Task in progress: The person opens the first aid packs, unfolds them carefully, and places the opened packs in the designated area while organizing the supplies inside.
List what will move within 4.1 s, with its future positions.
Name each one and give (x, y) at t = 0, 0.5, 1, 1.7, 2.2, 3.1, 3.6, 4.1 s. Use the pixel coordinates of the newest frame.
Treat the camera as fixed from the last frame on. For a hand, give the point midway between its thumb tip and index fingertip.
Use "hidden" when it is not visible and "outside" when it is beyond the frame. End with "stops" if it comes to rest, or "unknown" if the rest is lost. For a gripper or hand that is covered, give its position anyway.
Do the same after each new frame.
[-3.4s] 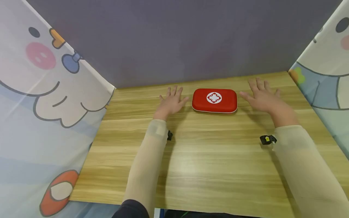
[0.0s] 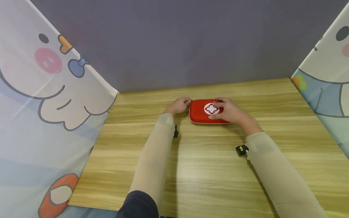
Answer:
left hand: (192, 102) (192, 103) (191, 103) (185, 107) (184, 118) (188, 126) (192, 129) (196, 129)

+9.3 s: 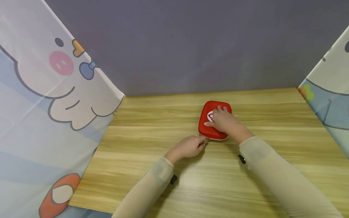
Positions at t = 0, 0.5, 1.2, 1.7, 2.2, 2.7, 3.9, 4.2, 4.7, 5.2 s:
left hand: (205, 148) (204, 149) (190, 139) (190, 138) (192, 135) (189, 131) (190, 136) (190, 137) (192, 140) (197, 144)
right hand: (211, 118) (212, 126) (217, 123) (217, 124) (216, 123) stops

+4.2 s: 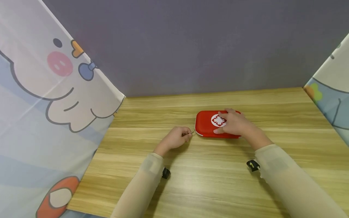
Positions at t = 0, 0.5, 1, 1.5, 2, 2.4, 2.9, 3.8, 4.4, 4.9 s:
red zippered first aid case: (219, 124) (219, 124) (219, 124) (219, 123) (218, 125) (211, 123) (210, 122) (210, 121) (212, 118) (213, 120)
left hand: (191, 139) (193, 142) (198, 146) (199, 146) (200, 122) (201, 122) (202, 129) (200, 123) (204, 114) (196, 127)

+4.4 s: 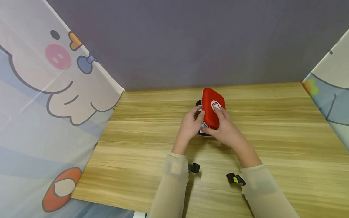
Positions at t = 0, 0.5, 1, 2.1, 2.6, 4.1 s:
red zippered first aid case: (211, 113) (212, 115) (216, 114) (217, 119) stops
left hand: (204, 109) (195, 122) (191, 123) (189, 124) (192, 124) (192, 124)
right hand: (210, 117) (219, 114) (237, 111) (246, 126) (246, 124) (200, 116)

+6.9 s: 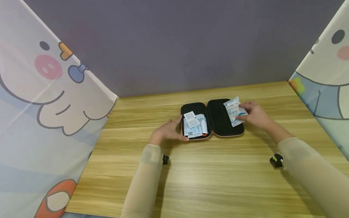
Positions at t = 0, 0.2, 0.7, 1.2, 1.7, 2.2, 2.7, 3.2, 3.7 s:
white packet with teal stripe: (235, 111) (234, 113) (232, 112) (227, 114) (223, 115) (220, 114) stops
right hand: (240, 112) (239, 114) (237, 114) (232, 116) (230, 116) stops

